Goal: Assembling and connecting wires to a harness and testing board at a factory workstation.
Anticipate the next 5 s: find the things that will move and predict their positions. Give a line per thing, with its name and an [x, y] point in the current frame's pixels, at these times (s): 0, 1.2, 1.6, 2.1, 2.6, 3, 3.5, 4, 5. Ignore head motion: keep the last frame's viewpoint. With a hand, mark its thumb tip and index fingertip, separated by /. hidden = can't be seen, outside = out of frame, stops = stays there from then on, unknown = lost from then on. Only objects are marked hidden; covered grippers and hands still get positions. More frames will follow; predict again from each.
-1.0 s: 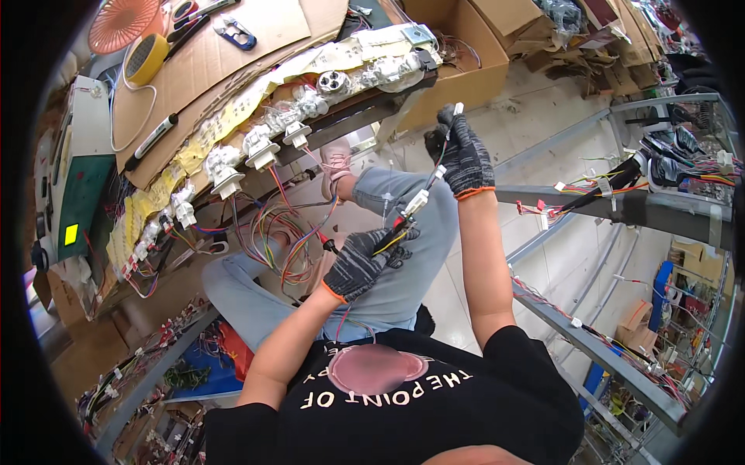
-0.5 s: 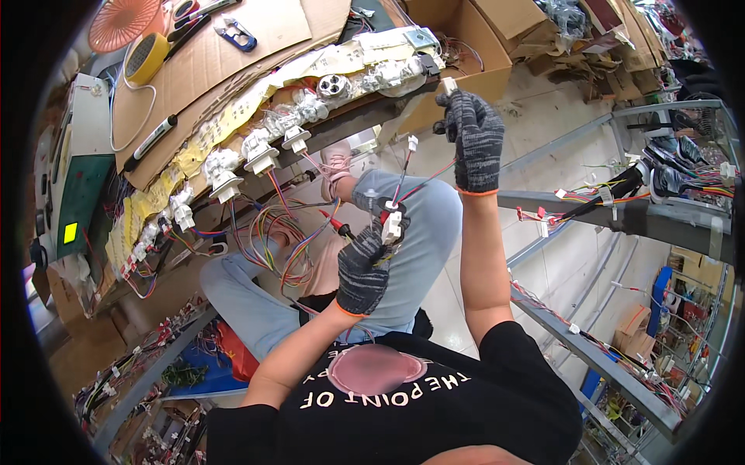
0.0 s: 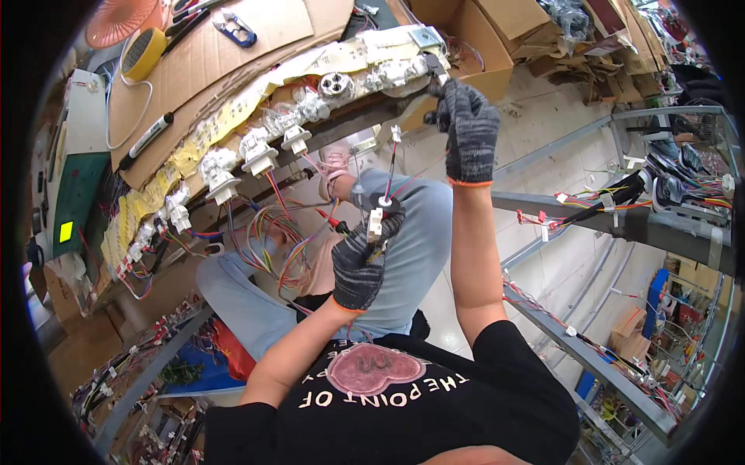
multicolored wire harness with white connectors: [339, 226] [329, 208] [330, 208] [320, 212] [313, 237] [296, 247] [292, 246] [286, 248] [302, 251]
left hand: [384, 231]/[391, 219] [399, 231]/[408, 209] [404, 220]/[412, 189] [381, 215]/[380, 199] [354, 201]/[362, 201] [350, 202]/[333, 180] [347, 177]/[350, 170] [354, 192]/[348, 157] [395, 191]/[382, 143]
right hand: [450, 86]/[434, 93] [419, 91]/[408, 104] [391, 110]/[387, 111] [397, 96]/[389, 104] [401, 98]/[398, 105] [343, 152]/[338, 153] [339, 138]/[335, 139] [361, 128]/[361, 112] [357, 79]/[347, 53]

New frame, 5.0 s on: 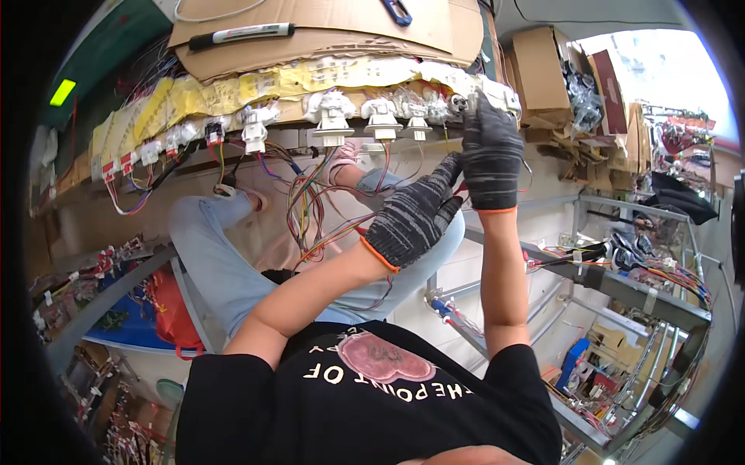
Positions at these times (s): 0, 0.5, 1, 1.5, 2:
multicolored wire harness with white connectors: [349, 223] [349, 229] [326, 178] [304, 183] [312, 175]
left hand: [454, 200]/[455, 160] [447, 201]/[450, 168] [244, 236]/[253, 226] [169, 177]/[174, 176] [216, 182]/[210, 167]

